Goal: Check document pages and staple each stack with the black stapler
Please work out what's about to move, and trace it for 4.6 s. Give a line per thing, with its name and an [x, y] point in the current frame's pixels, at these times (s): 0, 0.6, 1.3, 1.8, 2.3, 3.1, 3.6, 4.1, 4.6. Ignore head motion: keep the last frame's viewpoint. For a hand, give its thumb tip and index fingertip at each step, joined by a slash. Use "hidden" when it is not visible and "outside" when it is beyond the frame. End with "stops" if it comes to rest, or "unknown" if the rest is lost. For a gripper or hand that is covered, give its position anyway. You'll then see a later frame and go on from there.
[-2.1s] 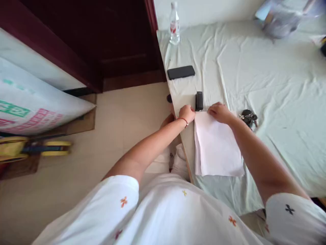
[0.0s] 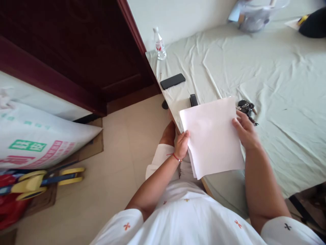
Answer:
stack of white paper: [213, 137] [218, 125] [214, 125] [214, 126] [214, 126] [209, 130] [209, 131] [219, 139] [221, 138]
left hand: [188, 130]/[194, 131] [195, 131]/[198, 131] [193, 130]/[192, 135] [191, 129]/[188, 137] [193, 131]/[190, 136] [186, 121]/[186, 129] [186, 120]/[185, 128] [196, 125]/[190, 131] [195, 129]/[194, 132]

